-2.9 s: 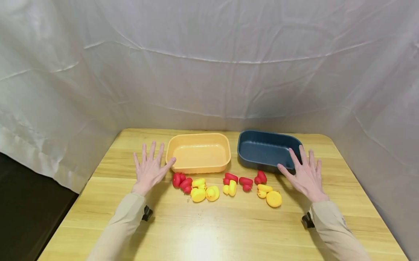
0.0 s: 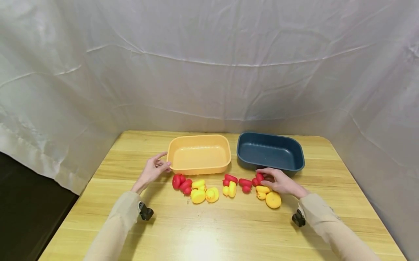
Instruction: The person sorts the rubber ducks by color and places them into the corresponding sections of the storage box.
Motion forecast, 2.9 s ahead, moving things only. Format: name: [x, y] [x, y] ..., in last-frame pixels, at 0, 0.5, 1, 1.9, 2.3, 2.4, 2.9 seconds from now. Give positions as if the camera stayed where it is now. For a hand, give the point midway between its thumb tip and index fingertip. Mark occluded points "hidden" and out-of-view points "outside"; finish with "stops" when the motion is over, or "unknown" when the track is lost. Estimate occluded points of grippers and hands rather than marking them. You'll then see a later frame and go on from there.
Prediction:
red rubber duck: [258, 179] [257, 178] [254, 172] [230, 157] [220, 154] [218, 153] [211, 153]
right hand: [259, 178] [259, 177] [255, 172] [232, 157] [223, 153] [221, 153] [213, 153]

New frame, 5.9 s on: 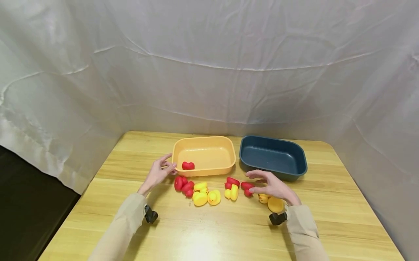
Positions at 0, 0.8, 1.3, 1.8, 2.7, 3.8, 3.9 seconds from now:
red rubber duck: [247, 188] [247, 188] [247, 188] [247, 188] [244, 182] [230, 164] [229, 162]
right hand: [248, 183] [250, 189] [250, 189] [249, 189] [244, 183] [229, 164] [228, 162]

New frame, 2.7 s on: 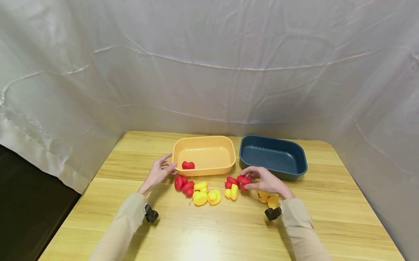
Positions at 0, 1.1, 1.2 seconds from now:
red rubber duck: [244, 182] [230, 164] [229, 162]
right hand: [244, 182] [229, 164] [228, 162]

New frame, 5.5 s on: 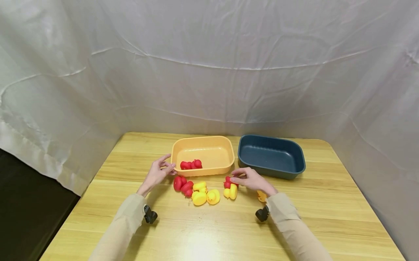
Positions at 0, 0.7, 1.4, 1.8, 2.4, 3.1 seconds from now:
red rubber duck: [228, 182] [228, 182] [228, 181] [229, 179] [230, 175] [230, 161]
right hand: [232, 177] [230, 178] [230, 178] [230, 175] [231, 172] [230, 159]

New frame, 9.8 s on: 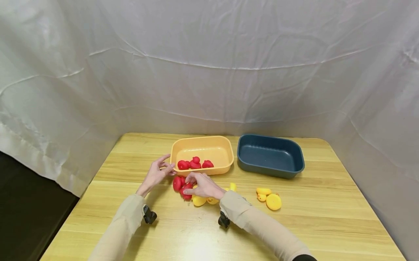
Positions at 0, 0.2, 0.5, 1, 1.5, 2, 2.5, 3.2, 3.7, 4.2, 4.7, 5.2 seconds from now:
red rubber duck: [186, 191] [186, 191] [186, 189] [187, 185] [187, 180] [193, 170] [203, 161] [212, 154] [216, 151] [217, 155] [207, 150] [207, 150]
right hand: [186, 188] [185, 188] [185, 186] [186, 184] [188, 177] [194, 168] [204, 159] [213, 152] [217, 148] [219, 148] [218, 148] [216, 151]

